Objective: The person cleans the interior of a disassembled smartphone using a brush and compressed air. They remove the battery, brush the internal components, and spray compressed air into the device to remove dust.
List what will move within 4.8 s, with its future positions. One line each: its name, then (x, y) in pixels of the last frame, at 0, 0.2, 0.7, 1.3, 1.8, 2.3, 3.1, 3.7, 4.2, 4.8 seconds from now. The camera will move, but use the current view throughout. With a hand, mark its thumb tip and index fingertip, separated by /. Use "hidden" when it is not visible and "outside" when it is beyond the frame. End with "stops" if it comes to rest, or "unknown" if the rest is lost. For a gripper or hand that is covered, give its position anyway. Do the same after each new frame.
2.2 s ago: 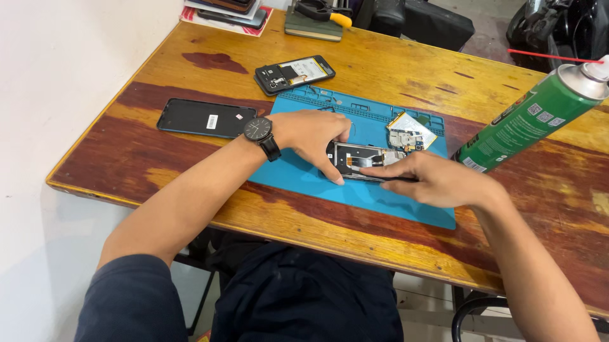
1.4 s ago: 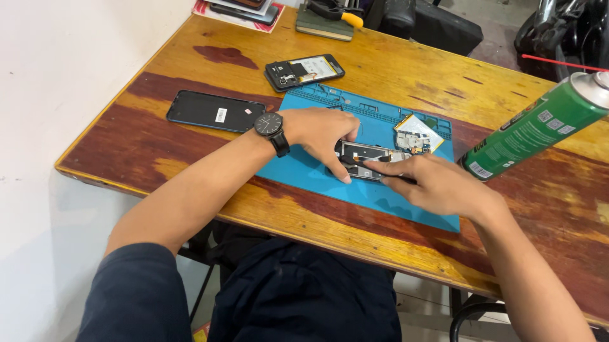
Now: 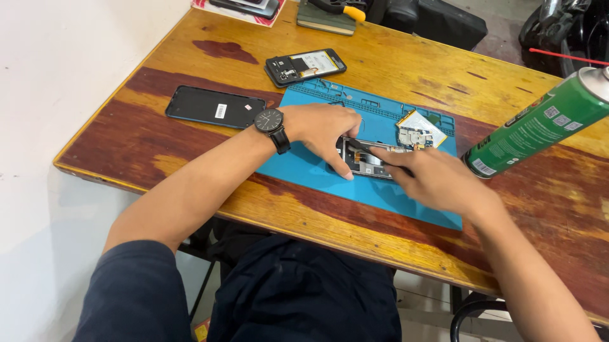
small black cleaning brush: (377, 155) (384, 162) (376, 155) (375, 159) (386, 163) (371, 153) (379, 155) (398, 148) (409, 144) (390, 144)
right hand: (396, 174)/(374, 150) (395, 180)/(372, 159) (385, 169)/(367, 145) (388, 177)/(373, 154) (394, 182)/(373, 161) (384, 169)/(365, 143) (393, 173)/(372, 150) (431, 159)/(391, 141) (417, 152)/(401, 139) (409, 151)/(387, 140)

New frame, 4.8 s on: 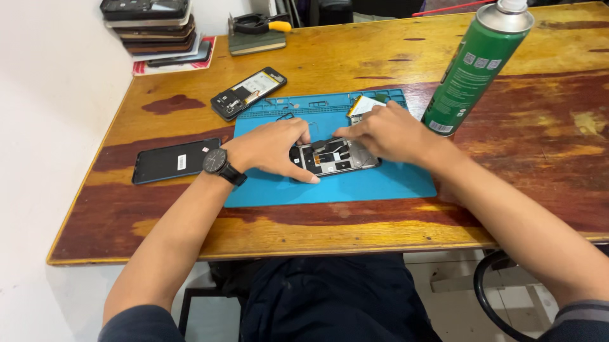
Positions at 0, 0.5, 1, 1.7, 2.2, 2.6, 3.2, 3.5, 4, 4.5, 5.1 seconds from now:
small black cleaning brush: (341, 137) (337, 139) (348, 139) (342, 138) (344, 137) (343, 139) (356, 133) (330, 141) (337, 139) (338, 141) (342, 145)
right hand: (360, 137)/(337, 135) (365, 136)/(338, 135) (368, 135)/(340, 136) (365, 136)/(342, 135) (366, 134)/(342, 134) (365, 134)/(343, 134) (385, 128)/(362, 129) (354, 141)/(330, 137) (359, 137)/(336, 134) (361, 141)/(335, 138) (360, 150)/(341, 144)

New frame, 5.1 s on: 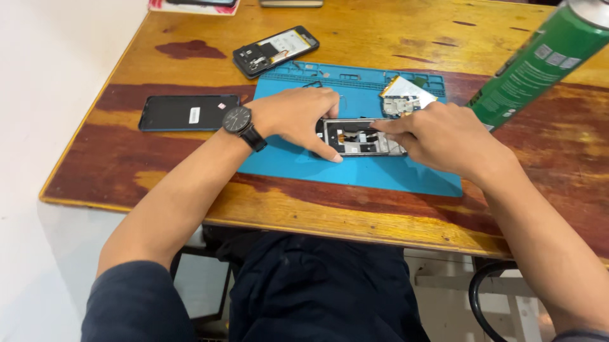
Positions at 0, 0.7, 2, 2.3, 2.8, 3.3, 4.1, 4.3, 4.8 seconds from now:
small black cleaning brush: (377, 128) (355, 131) (388, 119) (380, 135) (382, 117) stops
opened smartphone chassis with silver interior: (361, 138) (357, 134) (348, 152) stops
left hand: (333, 162)/(325, 118) (332, 159)/(322, 115) (328, 200)/(371, 101) (320, 197)/(359, 102) (322, 203)/(348, 111) (332, 202)/(337, 113) (332, 204)/(339, 111) stops
right hand: (397, 136)/(376, 126) (381, 147)/(351, 119) (404, 101)/(418, 108) (386, 121)/(403, 131) (390, 102)/(408, 107) (392, 103)/(416, 123) (388, 98)/(407, 106) (387, 107)/(403, 114) (392, 101)/(415, 111)

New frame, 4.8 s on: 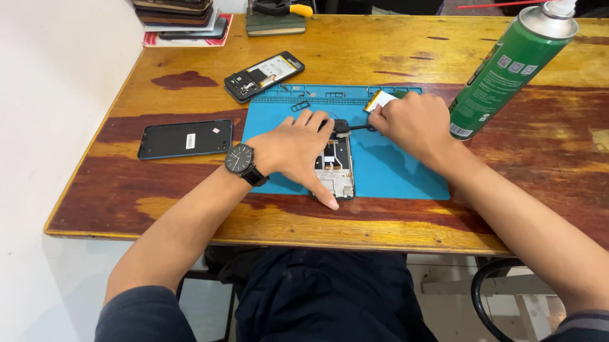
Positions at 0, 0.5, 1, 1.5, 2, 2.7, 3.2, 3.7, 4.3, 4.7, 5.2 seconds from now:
small black cleaning brush: (364, 126) (365, 131) (361, 122) (363, 128) (356, 141) (354, 137) (358, 136) (351, 135) (373, 135) (372, 134) (353, 135)
opened smartphone chassis with silver interior: (335, 160) (334, 158) (333, 157) (335, 156) (336, 159) (348, 151) stops
left hand: (328, 212)/(328, 122) (324, 211)/(326, 124) (327, 210)/(325, 123) (327, 207)/(323, 122) (338, 195)/(314, 134) (320, 178)/(299, 136) (323, 175)/(301, 139) (323, 175)/(299, 143) (325, 175)/(300, 144) (326, 175)/(301, 142) (325, 173)/(300, 138)
right hand: (376, 112)/(398, 119) (372, 119)/(390, 123) (374, 103)/(399, 119) (371, 118)/(390, 124) (363, 164)/(345, 138) (374, 150)/(345, 135) (368, 148)/(355, 134) (381, 139)/(346, 134) (395, 138)/(363, 134) (380, 142)/(364, 127) (375, 143)/(352, 134)

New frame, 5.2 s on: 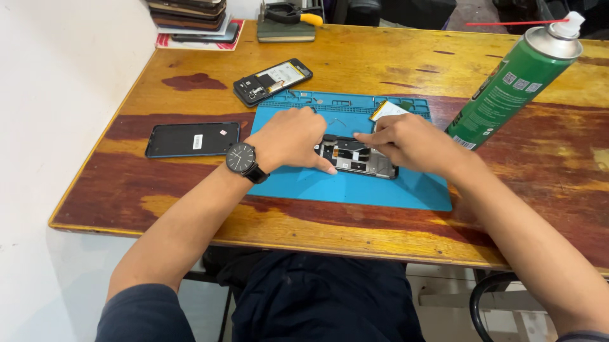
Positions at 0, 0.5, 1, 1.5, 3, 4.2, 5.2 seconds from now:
small black cleaning brush: (358, 140) (362, 139) (373, 139) (376, 137) (363, 137) (367, 135) (358, 138)
right hand: (379, 149)/(357, 139) (381, 147)/(357, 137) (387, 145)/(369, 135) (390, 144)/(371, 133) (378, 143)/(362, 135) (378, 144)/(362, 133) (372, 144)/(356, 136)

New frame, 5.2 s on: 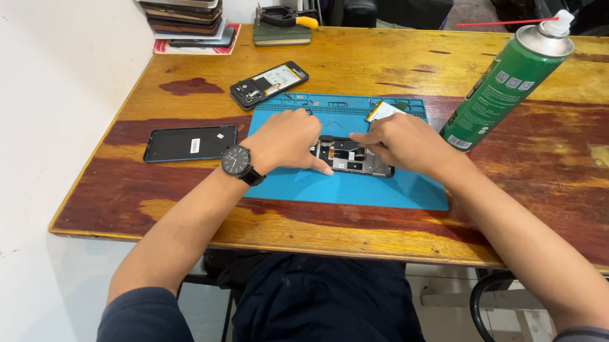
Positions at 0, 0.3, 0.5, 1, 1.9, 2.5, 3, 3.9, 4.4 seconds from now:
small black cleaning brush: (355, 140) (373, 137) (352, 140) (355, 139) (361, 138) (358, 152) (358, 136) (363, 139) (365, 139)
right hand: (368, 146)/(353, 137) (385, 145)/(371, 134) (365, 147)/(350, 138) (366, 147)/(351, 137) (376, 145)/(362, 134) (371, 158)/(351, 150) (369, 143)/(356, 133) (377, 147)/(360, 136) (379, 147)/(362, 137)

